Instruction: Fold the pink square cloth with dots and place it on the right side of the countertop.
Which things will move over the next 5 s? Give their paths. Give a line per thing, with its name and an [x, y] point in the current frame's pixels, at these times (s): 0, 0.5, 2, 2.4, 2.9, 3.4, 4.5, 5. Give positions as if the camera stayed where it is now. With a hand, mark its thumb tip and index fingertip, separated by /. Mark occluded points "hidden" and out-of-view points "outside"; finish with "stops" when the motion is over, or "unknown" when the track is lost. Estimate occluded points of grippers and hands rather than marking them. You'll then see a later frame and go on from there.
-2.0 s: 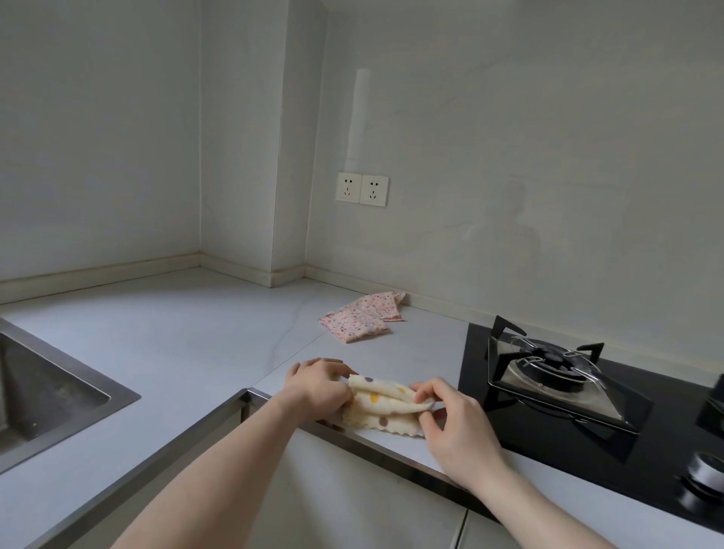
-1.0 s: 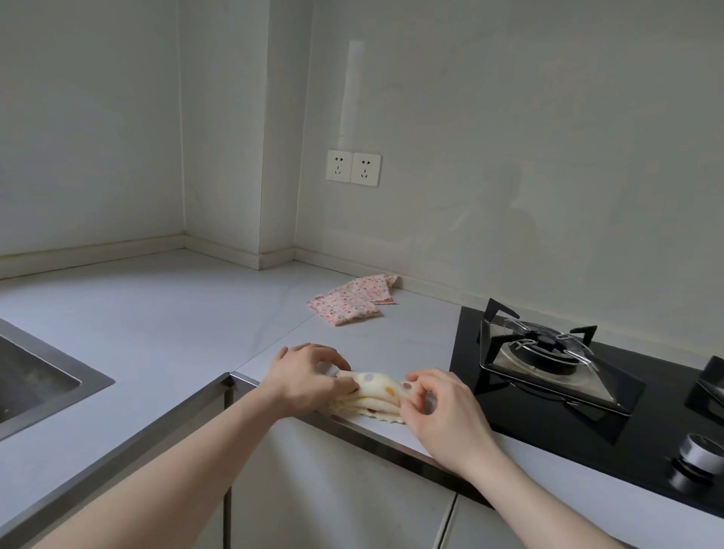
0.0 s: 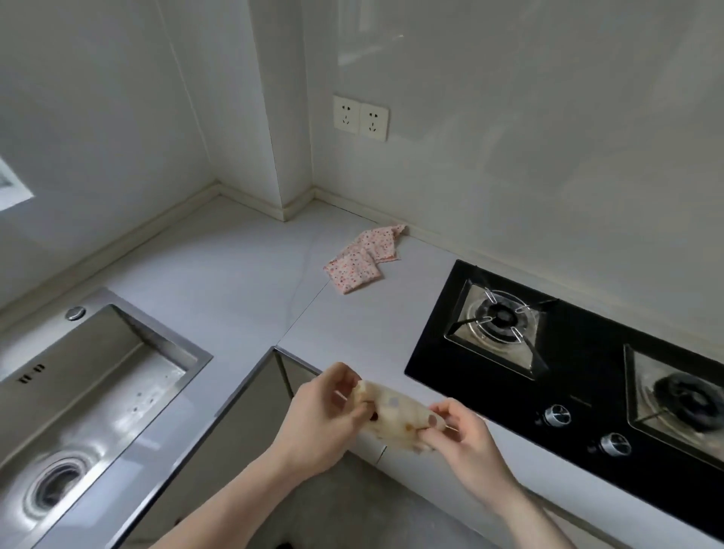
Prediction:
cream polka-dot cloth: [395, 417] [523, 430] outside outside outside outside hidden hidden
left hand: [364, 407]/[359, 401] [520, 415]/[494, 418] outside outside outside outside [619, 548]/[624, 547] [426, 440]/[419, 426]
right hand: [418, 437]/[422, 429] [550, 446]/[538, 430] outside outside outside outside [667, 466]/[647, 433] [486, 376]/[475, 354]

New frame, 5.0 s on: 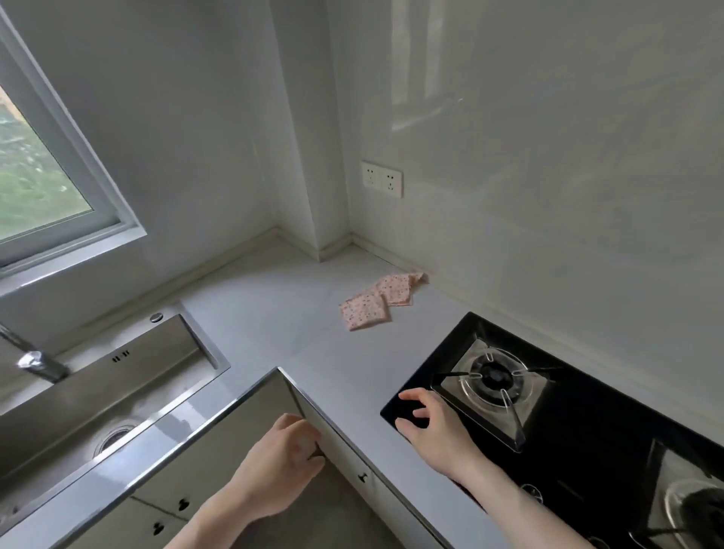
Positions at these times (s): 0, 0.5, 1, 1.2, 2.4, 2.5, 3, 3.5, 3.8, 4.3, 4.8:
pink dotted square cloth: [364, 310] [364, 310] [364, 310] [360, 314] [298, 344] [301, 340] [315, 341] [327, 335] [339, 338] [313, 339] [327, 352]
left hand: [321, 457]/[322, 445] [330, 362]/[330, 351] [333, 338]/[346, 326] [330, 339]/[347, 330] [296, 301]/[295, 298] [293, 299]/[294, 295] [294, 309]/[288, 314] [298, 292]/[300, 300] [296, 277]/[293, 283] [316, 288]/[315, 289] [315, 290]/[309, 294]
right hand: [399, 417]/[399, 395] [371, 364]/[376, 346] [375, 363]/[385, 349] [365, 381]/[374, 365] [282, 325]/[284, 327] [292, 325]/[284, 329] [314, 316]/[305, 320] [328, 317]/[320, 321] [356, 334]/[349, 336] [297, 318]/[315, 320] [329, 335]/[329, 346]

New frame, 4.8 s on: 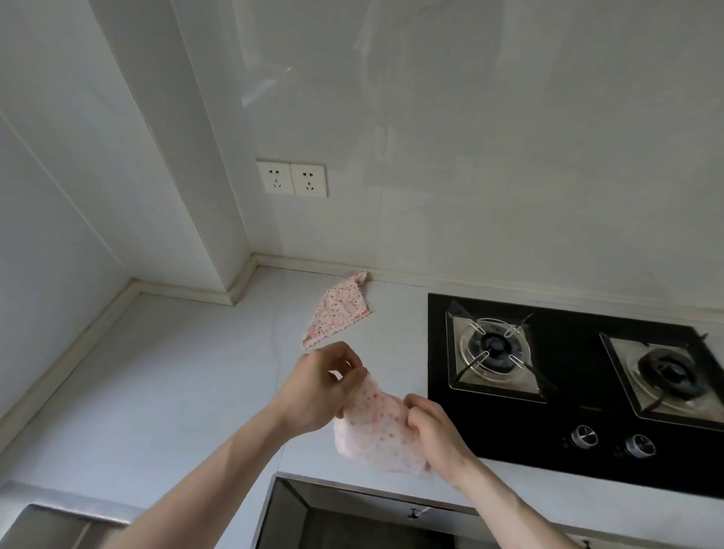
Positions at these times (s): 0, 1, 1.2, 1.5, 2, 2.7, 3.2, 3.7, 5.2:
pink dotted square cloth: [377, 428] [386, 440] [387, 442] [386, 433] [386, 430] [382, 445] [356, 448] [359, 446] [380, 471]
left hand: [359, 367]/[355, 377] [353, 468]/[352, 470] [351, 457]/[349, 457] [339, 423]/[345, 424] [359, 479]/[369, 442] [340, 492]/[357, 453] [336, 488]/[350, 454] [347, 431]/[333, 411] [358, 457]/[361, 459]
right hand: [404, 414]/[412, 427] [443, 466]/[427, 456] [438, 454]/[428, 447] [427, 412]/[428, 408] [427, 443]/[445, 431] [425, 448]/[431, 449] [372, 439]/[375, 421] [379, 435]/[381, 422] [395, 490]/[388, 464]

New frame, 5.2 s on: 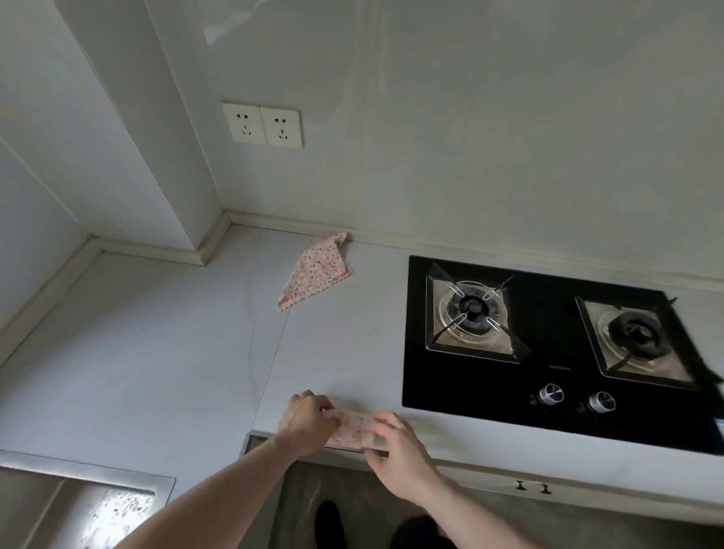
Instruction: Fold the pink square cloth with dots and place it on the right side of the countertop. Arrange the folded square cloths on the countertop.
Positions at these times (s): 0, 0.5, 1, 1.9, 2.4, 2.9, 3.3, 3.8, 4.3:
pink dotted square cloth: [352, 429] [537, 441] outside outside outside outside outside hidden hidden
left hand: [332, 416]/[336, 417] [489, 414]/[486, 413] [697, 432]/[676, 430] outside outside outside outside [544, 392]/[546, 388] [367, 374]/[354, 363]
right hand: [367, 446]/[362, 422] [523, 444]/[523, 441] outside outside outside outside outside [628, 369]/[620, 349] [507, 354]/[493, 335]

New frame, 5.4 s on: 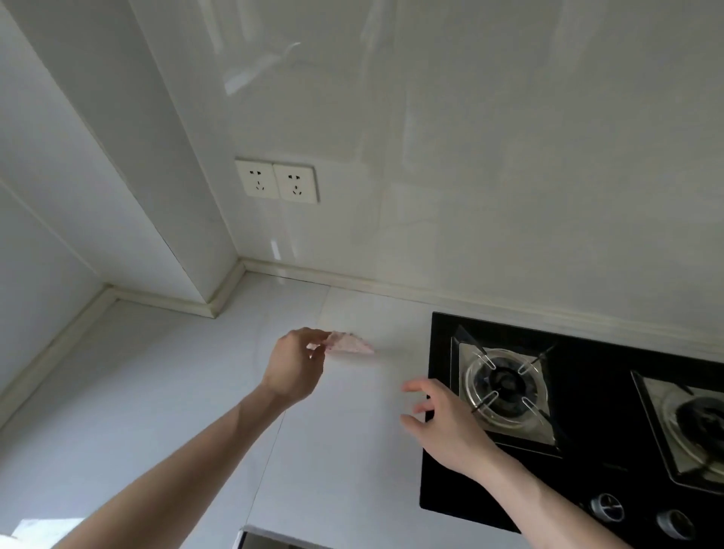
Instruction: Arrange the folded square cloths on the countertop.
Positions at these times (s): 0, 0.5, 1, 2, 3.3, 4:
pink dotted square cloth: [343, 343] [345, 444] [310, 411] [357, 482] [359, 481] [313, 488]
left hand: [315, 347]/[329, 338] [344, 397]/[345, 401] [309, 384]/[298, 399] [336, 531]/[344, 528] [323, 517]/[335, 468] [281, 522]/[295, 488]
right hand: [402, 415]/[399, 388] [341, 406]/[337, 392] [353, 388]/[359, 396] outside/[374, 491] [388, 477]/[406, 456] [303, 492]/[305, 478]

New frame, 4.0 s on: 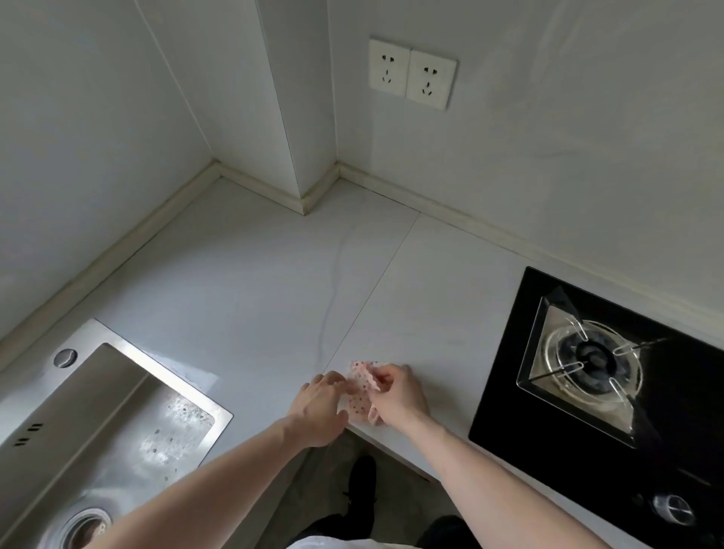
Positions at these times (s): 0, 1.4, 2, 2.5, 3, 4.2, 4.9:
pink dotted square cloth: [362, 392] [389, 409] [454, 434] outside outside outside outside
left hand: [341, 406]/[356, 383] [378, 416]/[364, 418] [443, 429]/[437, 433] outside outside outside outside
right hand: [367, 388]/[370, 377] [411, 416]/[402, 407] [496, 459]/[491, 438] outside outside outside outside

